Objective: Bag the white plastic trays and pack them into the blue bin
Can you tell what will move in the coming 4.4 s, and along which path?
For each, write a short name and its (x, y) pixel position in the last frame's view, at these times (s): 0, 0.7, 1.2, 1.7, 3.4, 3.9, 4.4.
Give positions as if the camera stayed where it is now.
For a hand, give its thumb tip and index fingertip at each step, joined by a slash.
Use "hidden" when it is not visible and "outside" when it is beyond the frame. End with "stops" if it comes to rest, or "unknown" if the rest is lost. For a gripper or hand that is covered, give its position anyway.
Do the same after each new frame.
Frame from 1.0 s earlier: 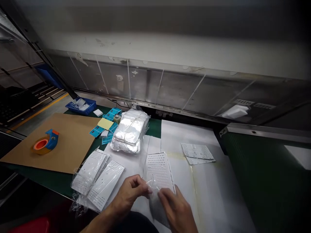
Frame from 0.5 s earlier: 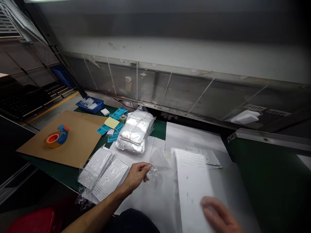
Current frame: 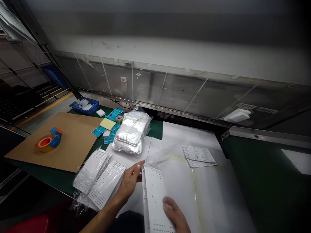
white plastic tray pair: (158, 199) (139, 214) (132, 220) (129, 203) hidden (141, 155) (141, 155)
clear plastic bag: (160, 165) (156, 176) (134, 222) (130, 200) hidden (141, 154) (141, 154)
white plastic tray: hidden hidden hidden hidden (268, 168) (199, 169) (142, 170)
white plastic tray: hidden hidden hidden hidden outside outside (254, 141)
left hand: (140, 166)/(145, 162) (130, 184)/(136, 179) (108, 215)/(118, 210) (114, 190)/(113, 191) unknown
right hand: (166, 202)/(162, 194) (160, 209)/(159, 216) unknown

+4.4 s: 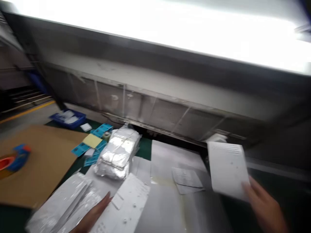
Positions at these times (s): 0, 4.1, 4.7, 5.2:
white plastic tray: (124, 207) outside outside outside
white plastic tray: (228, 170) outside outside outside
clear plastic bag: hidden (143, 227) outside (142, 203)
left hand: (116, 192)/(124, 193) (139, 231)/outside outside (129, 204)/(133, 201)
right hand: (242, 181)/(242, 176) outside outside outside

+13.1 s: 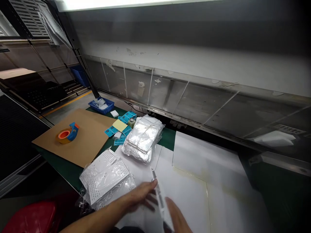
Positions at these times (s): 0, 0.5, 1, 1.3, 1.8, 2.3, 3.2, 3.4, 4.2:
white plastic tray pair: (161, 201) (169, 188) (175, 177) (161, 137) (186, 170) (174, 216) stops
clear plastic bag: hidden hidden hidden (142, 142) (134, 162) (163, 195) (169, 198) (169, 194) (161, 195)
left hand: (154, 179)/(160, 187) (148, 143)/(146, 142) (145, 132)/(145, 134) (147, 131)/(146, 134) (124, 157)/(127, 163) (164, 213)/(163, 219) (159, 184)/(158, 192) (168, 202)/(170, 200) (161, 199)/(157, 204)

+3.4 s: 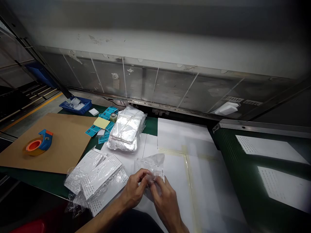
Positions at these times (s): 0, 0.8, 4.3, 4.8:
white plastic tray pair: (151, 178) (151, 178) (111, 200) (143, 182)
clear plastic bag: (151, 170) (141, 174) (99, 199) (141, 187)
left hand: (149, 176)/(152, 174) (142, 175)/(141, 180) (132, 218)/(147, 230) (124, 198)/(126, 185)
right hand: (155, 183)/(151, 182) (144, 186)/(145, 182) unknown

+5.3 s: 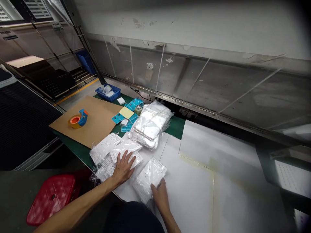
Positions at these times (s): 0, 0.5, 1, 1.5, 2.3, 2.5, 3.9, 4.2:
white plastic tray pair: (150, 179) (144, 171) stops
clear plastic bag: (148, 181) (144, 171) stops
white plastic tray: (303, 221) (303, 221) outside (188, 165) (151, 206) (162, 223) (172, 186) hidden
white plastic tray: (294, 179) (294, 179) (294, 179) (294, 179) (173, 215) (158, 204) (176, 181) hidden
left hand: (133, 167)/(136, 158) (139, 170)/(142, 162) (181, 193)/(183, 186) (174, 165)/(170, 155) (157, 172)/(167, 190) (158, 183)/(167, 192) (164, 168)/(170, 174) (157, 132)/(155, 131)
right hand: (154, 182)/(161, 175) (234, 202)/(250, 200) outside (254, 205)/(240, 195) (199, 189)/(186, 186) (183, 179)/(177, 172) unknown

